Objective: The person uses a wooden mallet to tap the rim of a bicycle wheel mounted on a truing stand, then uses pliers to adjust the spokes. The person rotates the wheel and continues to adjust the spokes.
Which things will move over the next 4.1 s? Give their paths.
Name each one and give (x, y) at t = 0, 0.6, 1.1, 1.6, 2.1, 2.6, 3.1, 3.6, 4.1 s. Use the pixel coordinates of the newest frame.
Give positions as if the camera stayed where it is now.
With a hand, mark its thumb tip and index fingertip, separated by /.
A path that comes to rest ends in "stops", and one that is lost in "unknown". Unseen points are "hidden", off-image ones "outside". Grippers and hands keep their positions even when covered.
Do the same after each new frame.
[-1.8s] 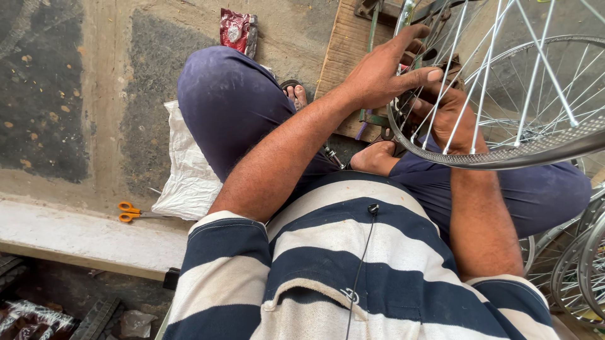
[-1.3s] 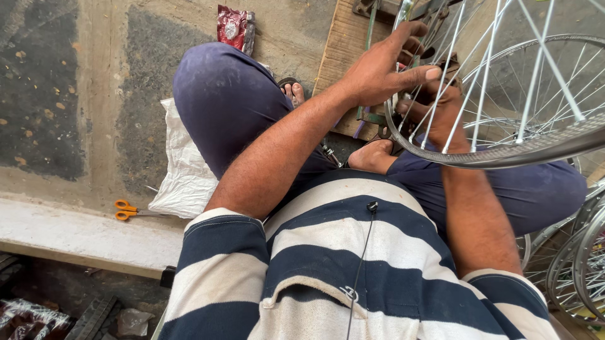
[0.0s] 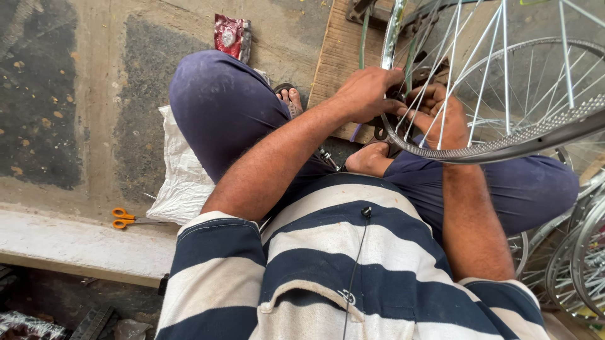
silver spoked bicycle wheel: (493, 61) (499, 59) outside outside outside outside outside outside (480, 61)
left hand: (404, 110)/(396, 87) (411, 84)/(405, 48) (403, 65)/(406, 52) (405, 70)/(401, 55) (411, 73)/(406, 60) (420, 81)/(412, 69) (417, 75)/(412, 61) (503, 147)/(503, 112) (387, 142)/(396, 123)
right hand: (405, 112)/(412, 95) (400, 99)/(402, 84) (411, 90)/(419, 68) (390, 105)/(393, 73) (389, 111)/(407, 77) (398, 114)/(400, 79) (397, 110)/(403, 73) (461, 91)/(451, 77) (434, 96)/(436, 96)

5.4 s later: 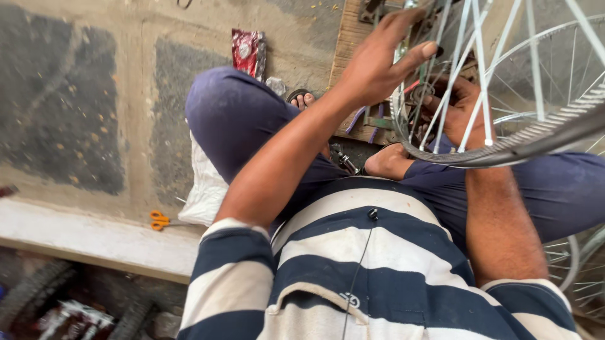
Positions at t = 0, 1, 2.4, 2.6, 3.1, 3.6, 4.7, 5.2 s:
silver spoked bicycle wheel: (496, 66) (503, 65) (497, 99) (509, 80) (510, 63) (503, 65) (503, 69) (514, 59)
small round metal spoke wrench: (423, 93) (406, 101) hidden hidden hidden hidden (433, 96) hidden
left hand: (427, 53)/(418, 16) (435, 68)/(423, 13) (417, 73)/(418, 53) (440, 65)/(427, 20) (441, 72)/(428, 9) (443, 77)/(438, 7) (437, 56)/(430, 25) (421, 83)/(427, 56)
right hand: (423, 99)/(427, 82) (407, 106)/(405, 88) (408, 112)/(417, 93) (411, 115)/(420, 91) (420, 101)/(426, 77) (425, 111)/(412, 91) (432, 91)/(432, 79) (420, 94)/(426, 83)

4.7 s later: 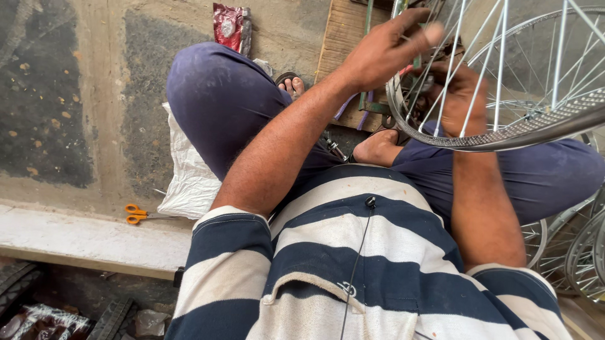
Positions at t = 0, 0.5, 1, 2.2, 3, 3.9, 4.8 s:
silver spoked bicycle wheel: (496, 59) (506, 49) outside (504, 51) (499, 59) (514, 49) (500, 50)
small round metal spoke wrench: (426, 84) hidden hidden hidden hidden (420, 70) hidden
left hand: (433, 43)/(425, 10) (415, 70)/(421, 43) (406, 96)/(411, 63) (403, 130)/(413, 111) (402, 129)/(411, 112) (419, 116)/(423, 85) (437, 47)/(424, 6)
right hand: (425, 79)/(426, 66) (413, 82)/(419, 71) (421, 89)/(420, 70) (446, 65)/(455, 51) (450, 58)/(458, 54) (428, 67)/(429, 54) (414, 85)/(408, 65)

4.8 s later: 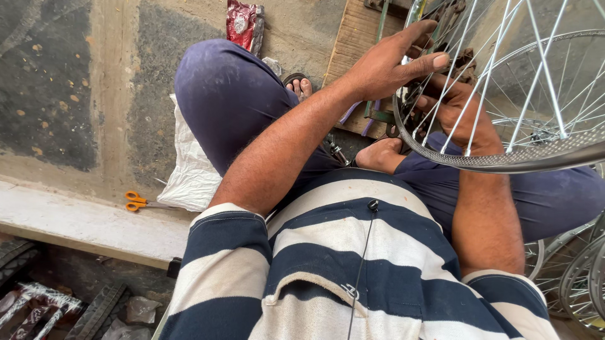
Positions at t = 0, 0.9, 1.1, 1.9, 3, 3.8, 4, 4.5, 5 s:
silver spoked bicycle wheel: (501, 71) (509, 67) (511, 67) (522, 42) (501, 79) (498, 83) (510, 81) (561, 74) (511, 79)
left hand: (440, 63)/(430, 23) (426, 61)/(430, 41) (426, 64)/(429, 47) (413, 94)/(412, 67) (402, 144)/(409, 126) (403, 141)/(411, 125) (424, 152)/(425, 128) (529, 170)/(525, 131) (453, 58)/(441, 18)
right hand: (415, 99)/(411, 79) (426, 88)/(425, 74) (419, 86)/(420, 70) (422, 90)/(417, 74) (440, 100)/(437, 100) (427, 96)/(417, 100) (433, 93)/(419, 101) (437, 87)/(422, 97) (444, 96)/(445, 82)

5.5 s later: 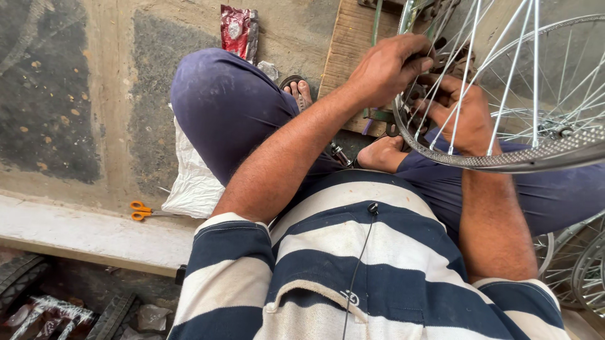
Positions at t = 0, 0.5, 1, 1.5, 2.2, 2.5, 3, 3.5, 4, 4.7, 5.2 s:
silver spoked bicycle wheel: (501, 71) (507, 65) (511, 62) (511, 61) (525, 45) (536, 38) (530, 34) (531, 29) outside outside (521, 4)
left hand: (429, 63)/(426, 53) (423, 80)/(414, 69) (420, 86)/(413, 56) (435, 65)/(429, 15) (418, 14)/outside outside (426, 26)/(431, 18) (421, 59)/(430, 37) (425, 57)/(424, 39) (527, 130)/(515, 102) (395, 140)/(402, 127)
right hand: (416, 102)/(417, 82) (416, 99)/(421, 81) (419, 103)/(417, 79) (428, 85)/(431, 68) (416, 104)/(409, 84) (414, 106)/(408, 87) (413, 112)/(414, 87) (420, 84)/(416, 65) (403, 89)/(409, 63) (464, 72)/(466, 54) (461, 90)/(470, 91)

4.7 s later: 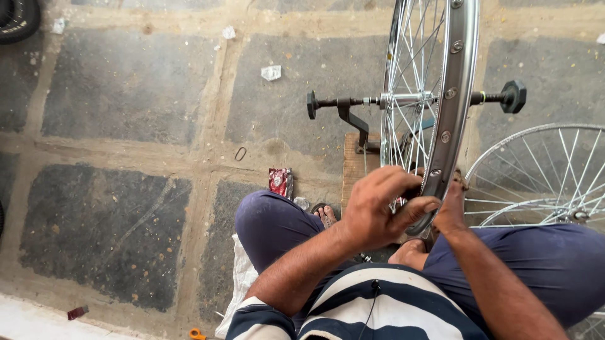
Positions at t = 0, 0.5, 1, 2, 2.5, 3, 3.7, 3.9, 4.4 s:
silver spoked bicycle wheel: (425, 99) (428, 145) (430, 176) (429, 175) (440, 172) (445, 133) (428, 102) (426, 104) (444, 133)
left hand: (423, 205)/(415, 191) (383, 237)/(383, 226) (384, 234)/(383, 219) (385, 238)/(386, 223) (390, 180)/(388, 167) (392, 183)/(390, 175) (392, 185)/(387, 180) (393, 185)/(388, 176) (394, 184)/(380, 155)
right hand: (421, 186)/(418, 175) (432, 199)/(441, 199) (428, 192)/(432, 185) (420, 190)/(428, 186) (393, 202)/(390, 190) (391, 207)/(391, 191) (384, 213)/(395, 198) (385, 214)/(393, 194) (398, 200)/(393, 184)

